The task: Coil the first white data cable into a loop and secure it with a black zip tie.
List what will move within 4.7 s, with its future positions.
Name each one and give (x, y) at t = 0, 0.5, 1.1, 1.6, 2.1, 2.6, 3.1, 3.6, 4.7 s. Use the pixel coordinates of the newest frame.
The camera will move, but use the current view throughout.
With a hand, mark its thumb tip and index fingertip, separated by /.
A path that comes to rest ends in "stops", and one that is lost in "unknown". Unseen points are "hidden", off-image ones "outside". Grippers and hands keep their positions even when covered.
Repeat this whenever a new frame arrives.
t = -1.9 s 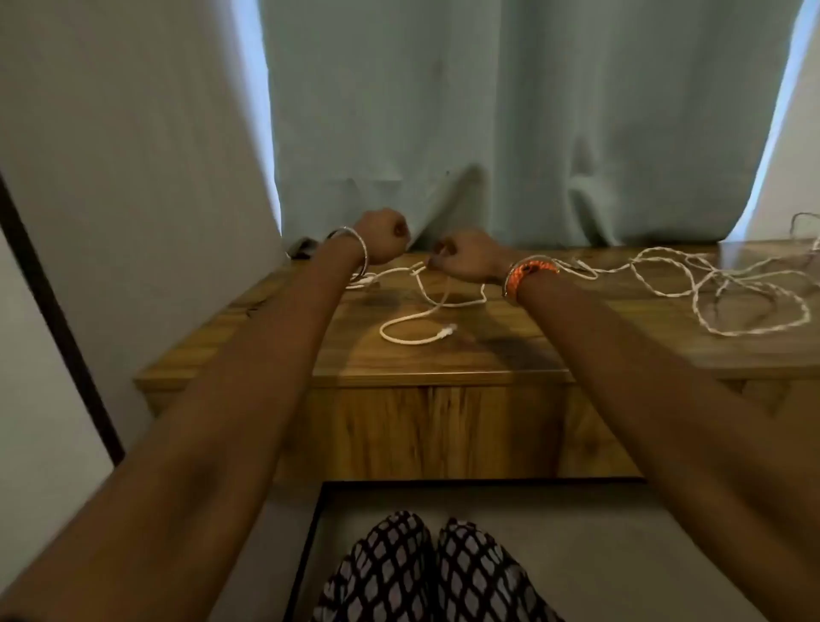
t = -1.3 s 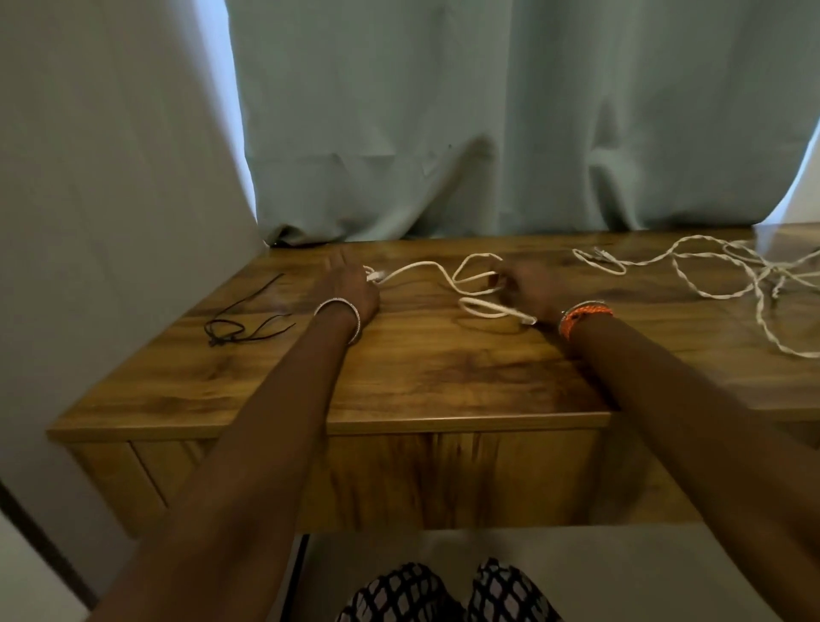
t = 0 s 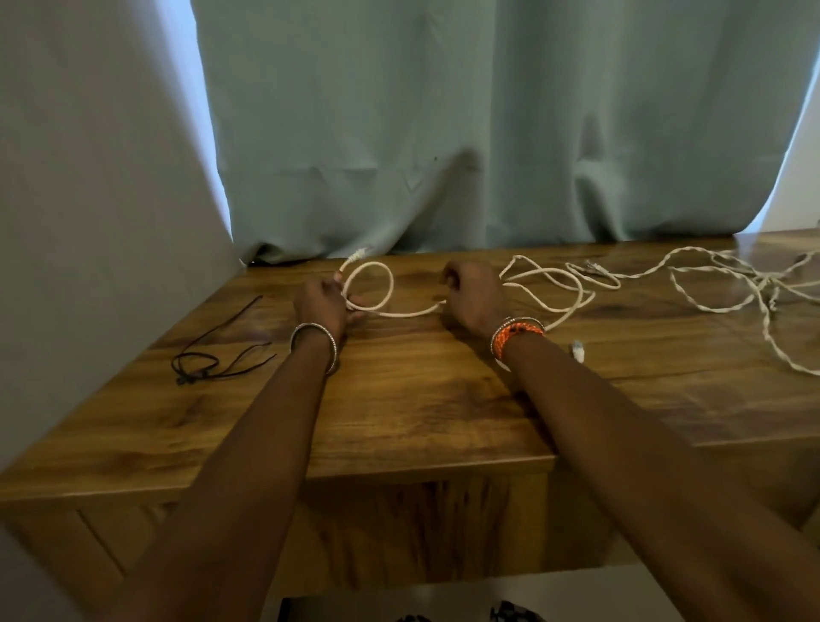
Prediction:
white data cable: (429, 308) (488, 265) (453, 263) (442, 225) (482, 250) (468, 275) (448, 333) (473, 310) (478, 248)
left hand: (336, 275)/(347, 289) (381, 278)/(384, 279) (335, 268)/(337, 272) (343, 283)/(375, 255) (409, 267)/(414, 276) (435, 235)/(452, 246) (439, 241)/(447, 268) (469, 263)/(462, 295) (426, 237)/(423, 244)
right hand: (455, 286)/(443, 283) (386, 287)/(392, 288) (438, 261)/(431, 268) (481, 224)/(483, 235) (532, 234)/(523, 228) (442, 325)/(453, 317) (448, 279)/(431, 272) (523, 242)/(502, 233) (500, 295)/(507, 255)

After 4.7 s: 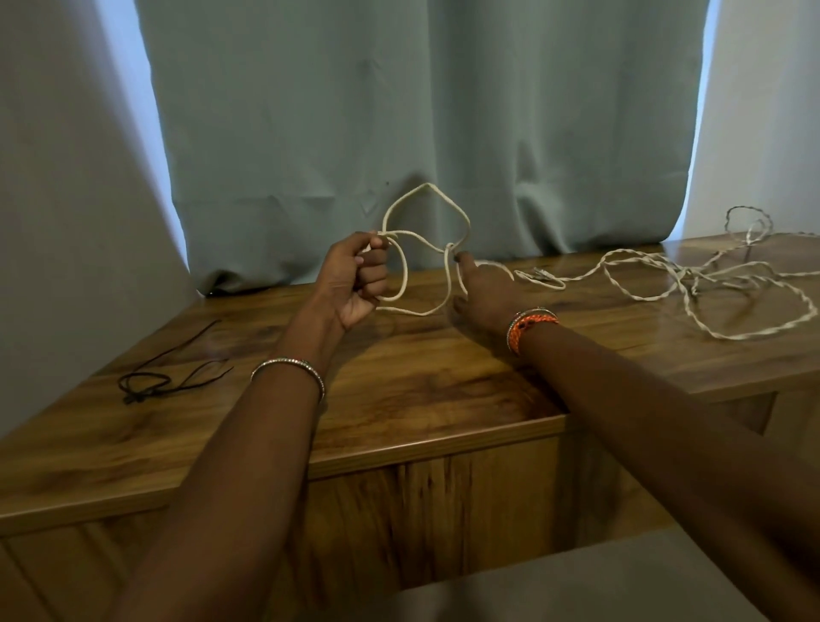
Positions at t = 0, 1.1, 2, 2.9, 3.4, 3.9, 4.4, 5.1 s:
white data cable: (427, 250) (415, 234) (418, 324) (448, 323) (489, 245) (464, 256) (448, 251) (386, 244)
left hand: (378, 242)/(374, 246) (395, 223)/(405, 226) (389, 239)/(392, 233) (425, 275)/(413, 293) (331, 227)/(334, 259) (413, 255)/(403, 288) (386, 244)/(381, 255) (379, 217)/(390, 238)
right hand: (454, 298)/(458, 261) (465, 223)/(446, 224) (409, 314)/(415, 312) (445, 294)/(448, 292) (588, 254)/(586, 250) (491, 227)/(486, 221) (414, 274)/(410, 249) (415, 274)/(410, 262)

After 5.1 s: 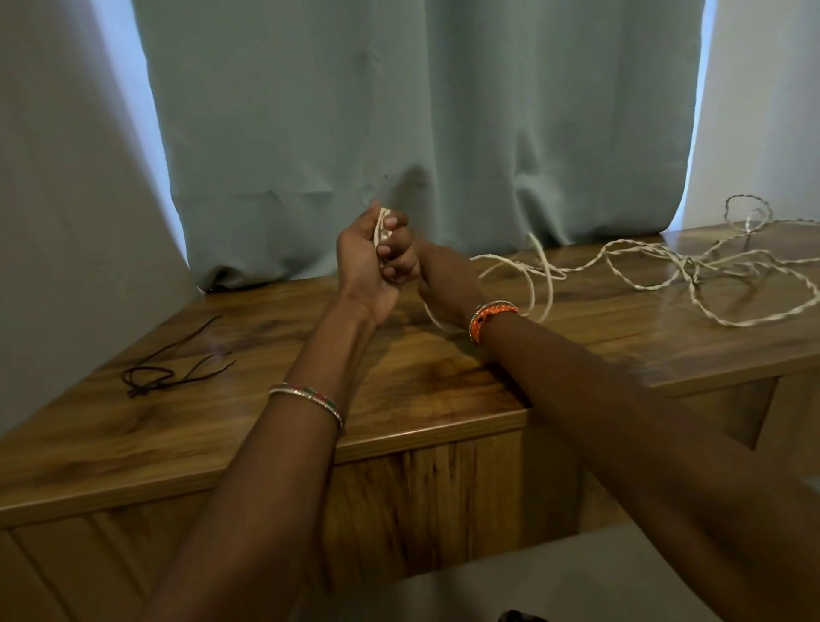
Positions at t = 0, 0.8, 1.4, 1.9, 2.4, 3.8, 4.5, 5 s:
white data cable: (387, 237) (428, 284) (439, 290) (434, 271) (369, 224) (425, 255) (375, 297) (391, 298)
left hand: (380, 209)/(392, 230) (398, 225)/(416, 266) (452, 253)/(458, 300) (419, 247)/(414, 281) (312, 176)/(306, 212) (421, 218)/(423, 234) (369, 247)/(374, 243) (389, 253)/(401, 244)
right hand: (416, 267)/(411, 255) (441, 304)/(404, 294) (498, 232)/(476, 228) (446, 240)/(442, 229) (532, 250)/(529, 221) (416, 265)/(412, 259) (384, 313)/(401, 312) (416, 319)/(424, 326)

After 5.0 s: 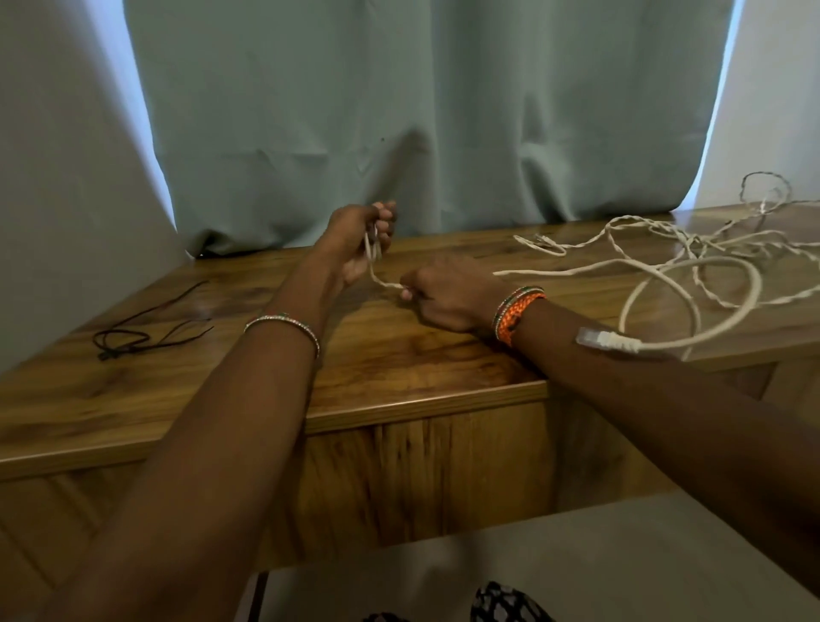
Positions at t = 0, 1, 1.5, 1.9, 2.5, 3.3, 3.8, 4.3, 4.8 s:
white data cable: (378, 265) (437, 247) (406, 217) (374, 246) (423, 240) (396, 203) (384, 221) (395, 223) (399, 221)
left hand: (379, 217)/(390, 208) (444, 206)/(435, 241) (396, 161)/(398, 175) (375, 187)/(370, 186) (429, 230)/(432, 232) (382, 168)/(370, 188) (366, 205)/(365, 211) (393, 182)/(400, 196) (416, 183)/(421, 186)
right hand: (403, 288)/(412, 296) (509, 197)/(497, 191) (444, 280)/(450, 261) (391, 301)/(397, 287) (453, 217)/(444, 212) (481, 240)/(511, 222) (502, 192)/(499, 200) (397, 244)/(394, 207) (417, 287)/(418, 277)

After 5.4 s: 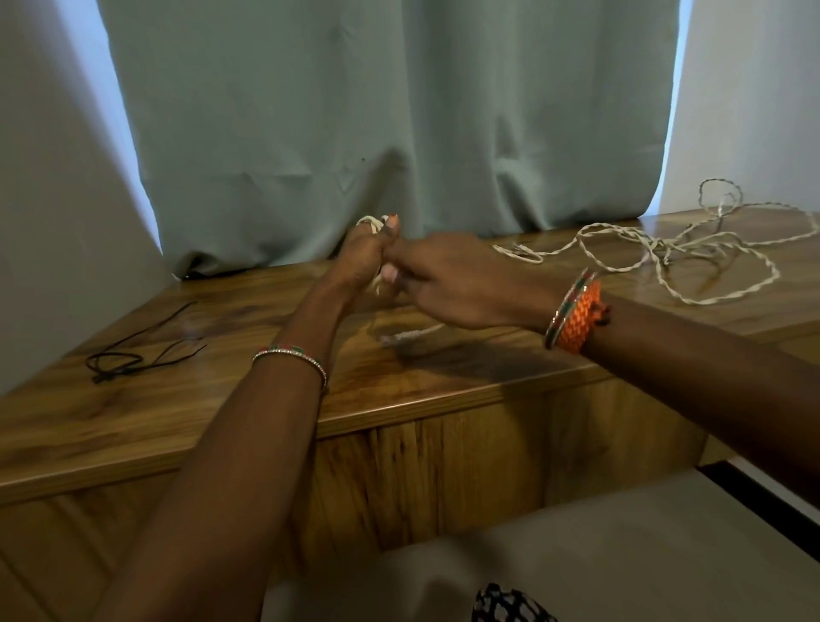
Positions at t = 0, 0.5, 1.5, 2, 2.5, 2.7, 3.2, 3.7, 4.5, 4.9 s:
white data cable: (375, 241) (420, 242) (398, 241) (413, 264) (406, 258) (387, 259) (363, 247) (369, 256) (117, 276) (79, 310)
long black zip tie: (142, 330) (142, 330) (142, 330) (142, 330) (142, 330) (142, 330) (142, 330) (142, 330) (142, 330) (139, 306)
left hand: (394, 219)/(394, 236) (408, 204)/(431, 222) (389, 204)/(412, 214) (421, 227)/(433, 248) (404, 220)/(415, 246) (376, 223)/(399, 245) (322, 198)/(345, 237) (330, 229)/(353, 249) (37, 213)/(82, 253) outside/(31, 290)
right hand: (381, 269)/(383, 274) (423, 190)/(443, 210) (397, 325)/(402, 314) (433, 235)/(433, 226) (394, 215)/(399, 224) (380, 217)/(392, 235) (364, 205)/(372, 221) (342, 215)/(355, 245) (239, 267)/(230, 278) (139, 338)/(125, 326)

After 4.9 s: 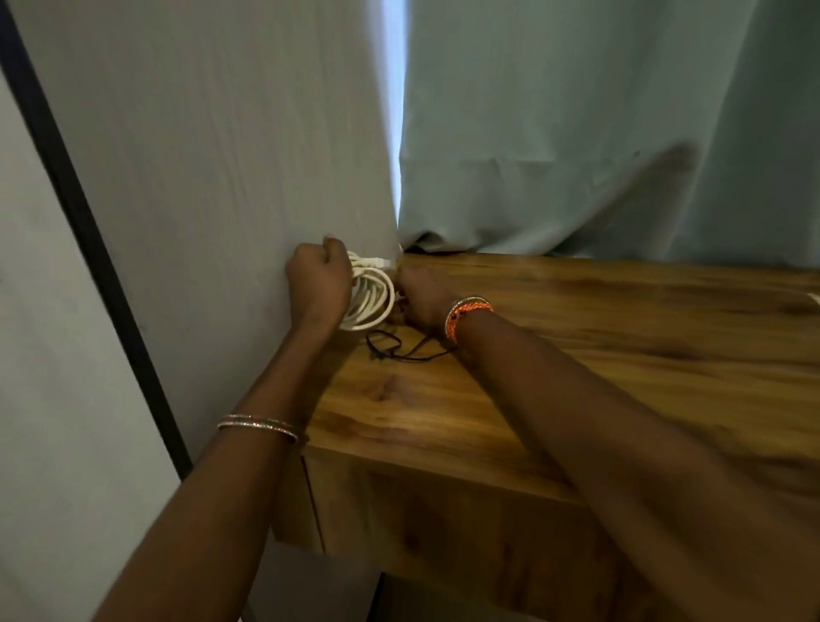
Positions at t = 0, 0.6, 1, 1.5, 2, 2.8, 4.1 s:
white data cable: (368, 294) (353, 267) (373, 295) (394, 296) (433, 275) (436, 273) (642, 245)
long black zip tie: (410, 297) (415, 266) (478, 275) (513, 283) (525, 235) (535, 362) hidden
looped black zip tie: (389, 345) (399, 300) (435, 302) (547, 379) (557, 430) (501, 384) (427, 338)
left hand: (325, 231)/(340, 269) (292, 213)/(320, 247) (321, 249)/(334, 275) (344, 248)/(356, 275) (384, 227)/(396, 259) (377, 225)/(386, 253) (605, 213)/(602, 203)
right hand: (389, 316)/(379, 303) (456, 271)/(451, 259) (493, 268)/(495, 276) (503, 275)/(502, 286) (524, 232)/(527, 235) (507, 389)/(515, 378) (633, 267)/(622, 282)

